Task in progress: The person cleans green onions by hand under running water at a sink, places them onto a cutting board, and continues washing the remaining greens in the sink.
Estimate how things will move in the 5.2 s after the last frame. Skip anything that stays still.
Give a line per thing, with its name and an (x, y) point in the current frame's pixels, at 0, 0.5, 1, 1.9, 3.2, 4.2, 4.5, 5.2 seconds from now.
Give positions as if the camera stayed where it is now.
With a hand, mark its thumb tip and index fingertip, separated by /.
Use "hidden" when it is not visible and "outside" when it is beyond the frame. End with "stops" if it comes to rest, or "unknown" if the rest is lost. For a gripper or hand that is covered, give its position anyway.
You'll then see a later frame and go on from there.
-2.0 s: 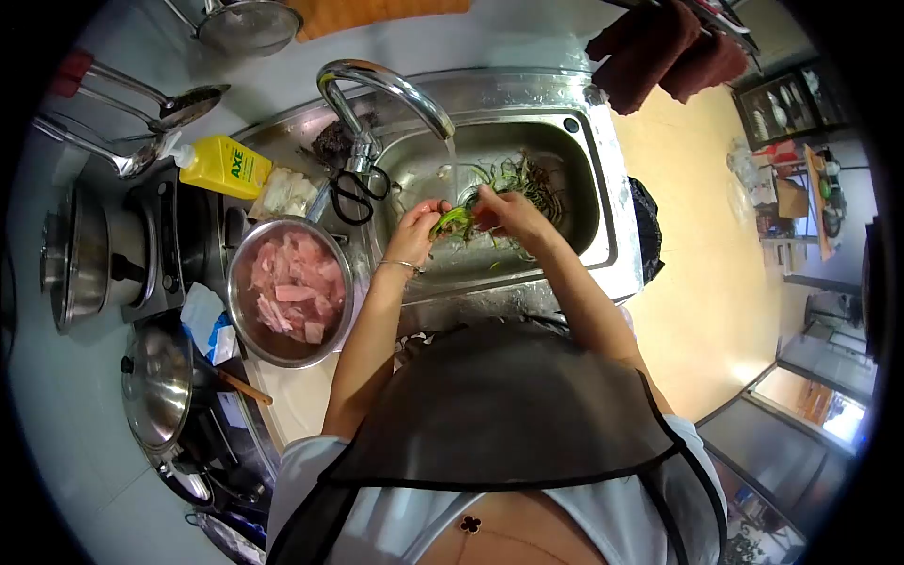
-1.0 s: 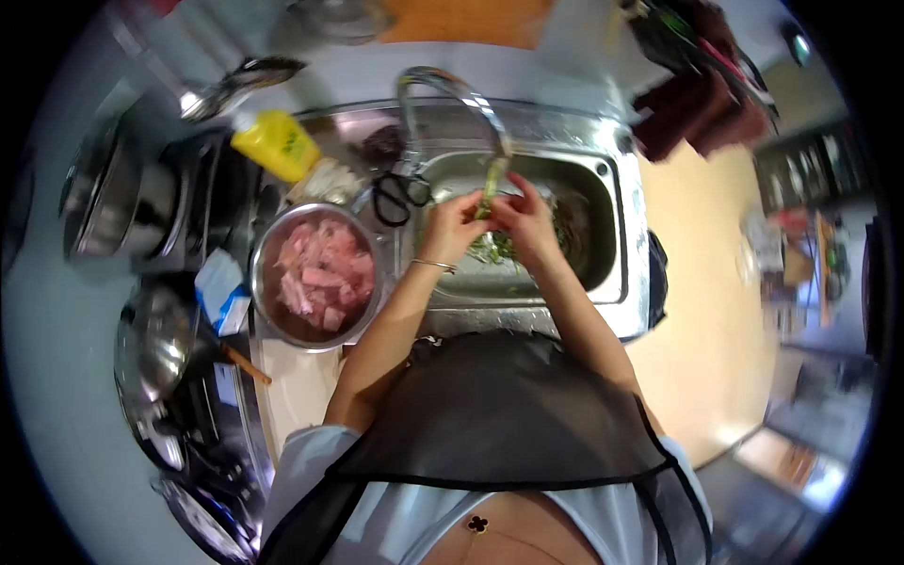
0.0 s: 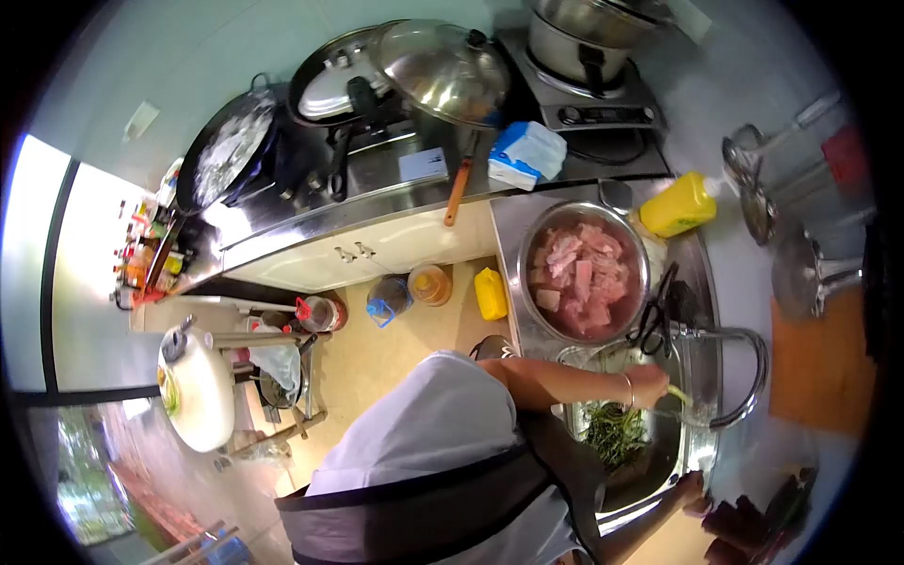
bunch of green onions: (677, 393) (672, 397) (649, 386) (673, 408) (658, 407) (675, 412) (688, 419) (680, 407)
left hand: (658, 395)/(654, 394) (677, 390)/(680, 395) (659, 387)/(653, 392) (682, 402)/(683, 406) (649, 402)/(657, 399) (671, 419)/(666, 420) (694, 434)/(687, 432) (681, 406)/(670, 410)
right hand: (698, 471)/(689, 476) (676, 409)/(685, 395) (679, 466)/(681, 464) (672, 414)/(672, 411) (674, 446)/(678, 449) (679, 424)/(686, 418) (701, 428)/(701, 423) (681, 426)/(690, 420)

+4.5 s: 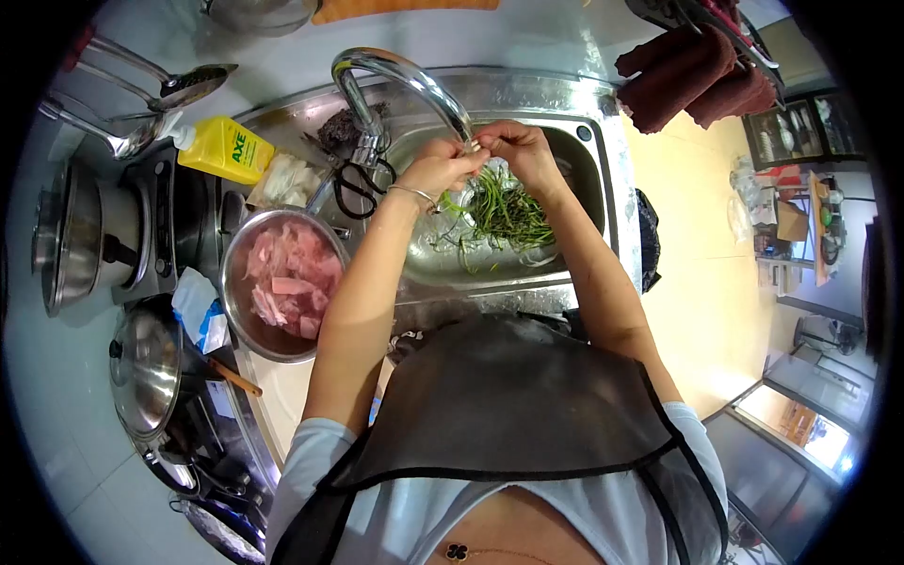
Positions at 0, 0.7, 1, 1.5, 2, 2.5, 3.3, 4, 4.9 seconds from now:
bunch of green onions: (460, 167) (444, 174) (451, 184) (446, 178) (437, 190) (445, 180) (438, 187) (453, 184) (451, 188)
left hand: (486, 156)/(482, 166) (442, 174)/(450, 184) (449, 178)/(450, 182) (446, 183)/(448, 177) (439, 195)/(443, 201) (442, 186)/(441, 190) (431, 179)/(428, 181) (449, 184)/(452, 188) (451, 188)/(446, 185)
right hand: (481, 143)/(475, 142) (473, 172)/(466, 158) (494, 164)/(480, 157) (458, 163)/(455, 174) (512, 150)/(517, 146) (463, 178)/(463, 170) (523, 149)/(521, 126) (461, 185)/(454, 150) (475, 194)/(475, 187)

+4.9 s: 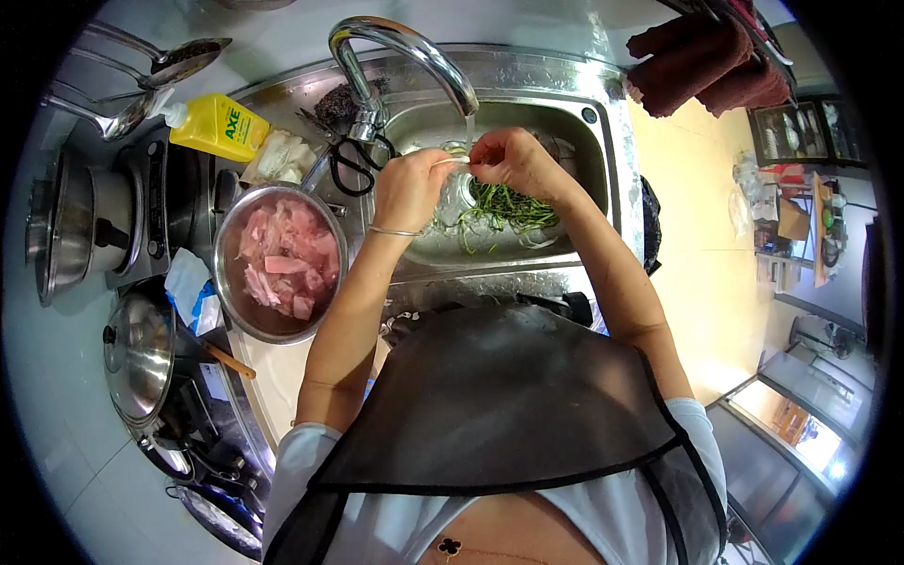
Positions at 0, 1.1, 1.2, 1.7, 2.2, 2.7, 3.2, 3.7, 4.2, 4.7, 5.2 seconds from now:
bunch of green onions: (452, 164) (487, 174) (509, 166) (435, 171) (440, 194) (470, 174) (441, 192) (417, 183) (433, 180) (438, 195) (425, 184)
left hand: (452, 163)/(447, 161) (420, 107)/(426, 97) (435, 117)/(446, 112) (426, 135)/(432, 140) (433, 144)/(446, 150) (491, 170)/(476, 163) (457, 191)/(449, 189) (421, 162)/(427, 162) (450, 185)/(442, 171) (449, 201)/(437, 206) (428, 198)/(420, 192)
right hand: (476, 170)/(477, 164) (494, 183)/(488, 194) (511, 180)/(499, 190) (501, 199)/(504, 189) (550, 185)/(557, 190) (493, 205)/(507, 189) (522, 165)/(522, 155) (502, 166)/(500, 153) (458, 190)/(451, 180) (555, 139)/(553, 137) (481, 177)/(478, 137)

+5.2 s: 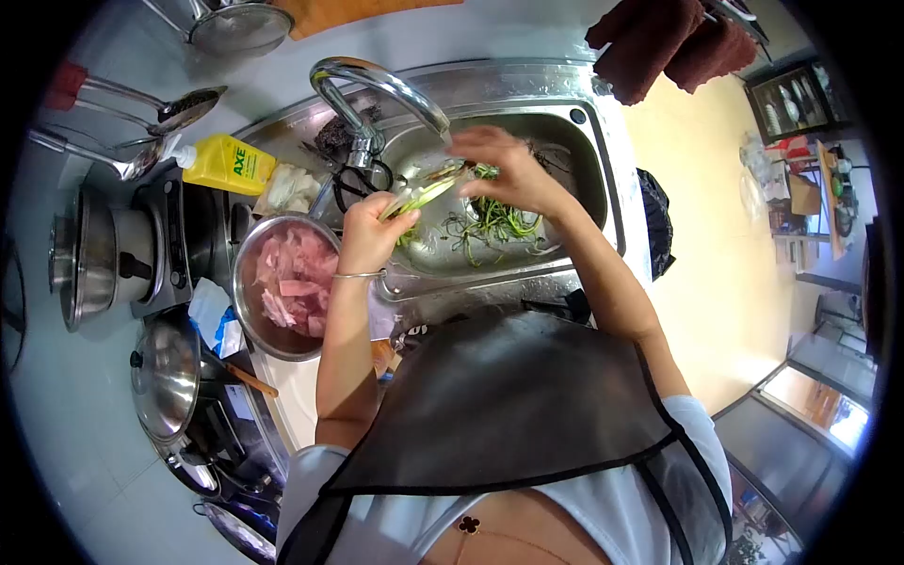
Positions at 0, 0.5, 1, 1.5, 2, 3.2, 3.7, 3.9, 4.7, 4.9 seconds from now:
bunch of green onions: (412, 202) (403, 186) (393, 200) (416, 187) (437, 204) (428, 176) (430, 171) (416, 178) (430, 193) (424, 201)
left hand: (416, 215)/(409, 210) (409, 197)/(402, 193) (392, 213)/(389, 209) (437, 179)/(442, 175) (447, 186)/(456, 188) (445, 179)/(434, 188) (441, 174)/(436, 172) (439, 152)/(436, 164) (442, 168)/(443, 168) (426, 171)/(434, 175)
right hand: (462, 190)/(455, 152) (434, 154)/(432, 157) (477, 141)/(482, 129) (433, 167)/(425, 152) (474, 133)/(475, 128) (465, 164)/(460, 146) (452, 170)/(456, 163) (476, 119)/(484, 123) (434, 145)/(450, 150) (452, 128)/(457, 136)

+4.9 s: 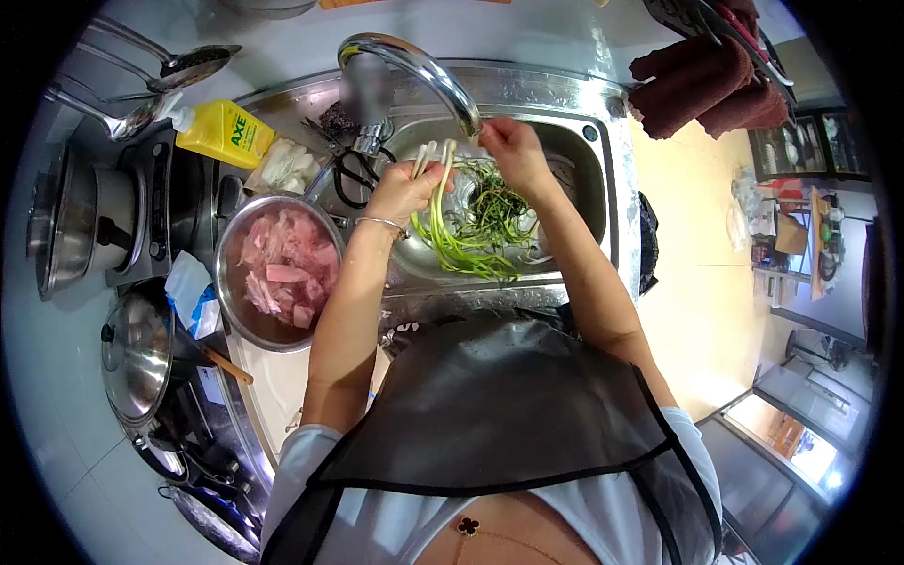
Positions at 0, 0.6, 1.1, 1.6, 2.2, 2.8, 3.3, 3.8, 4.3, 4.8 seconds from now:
bunch of green onions: (436, 201) (441, 207) (446, 186) (416, 159) (415, 168) (399, 177) (412, 180) (379, 146) (361, 145) (375, 145)
left hand: (443, 169)/(449, 175) (447, 154)/(459, 164) (446, 154)/(454, 161) (401, 122)/(405, 130) (404, 133)/(405, 143) (384, 125)/(403, 131) (379, 139)/(399, 148) (308, 120)/(323, 114) (290, 134)/(305, 130) (309, 131)/(326, 123)
right hand: (477, 130)/(479, 138) (456, 151)/(456, 154) (499, 153)/(506, 153) (497, 186)/(492, 190) (496, 176)/(499, 166) (494, 170)/(492, 161) (448, 207)/(439, 207) (501, 172)/(494, 171) (505, 181)/(495, 180) (416, 207)/(419, 203)

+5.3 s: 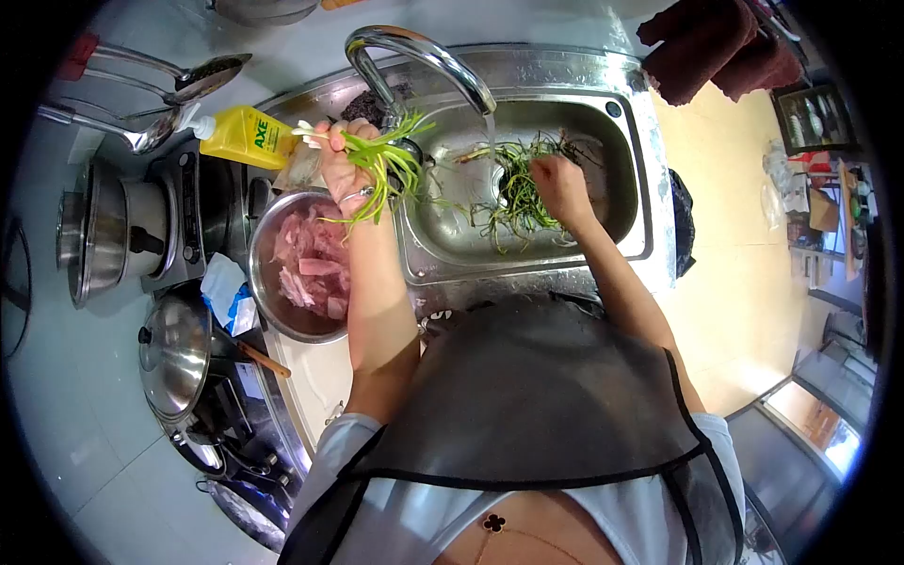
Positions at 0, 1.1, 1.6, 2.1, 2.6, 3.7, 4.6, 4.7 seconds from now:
bunch of green onions: (367, 150) (368, 151) (388, 151) (379, 158) (375, 170) (355, 219) (362, 189) (428, 161)
left hand: (317, 135)/(322, 130) (333, 130)/(328, 132) (341, 120)/(347, 122) (334, 125)/(334, 126) (349, 124)/(342, 128) (354, 150)/(353, 159) (339, 140)/(349, 143) (399, 128)/(410, 129)
right hand: (531, 168)/(536, 166) (457, 207)/(465, 198) (428, 189)/(425, 187) (475, 204)/(482, 196) (489, 157)/(480, 151) (533, 131)/(532, 133) (584, 178)/(587, 171) (567, 159)/(565, 156)

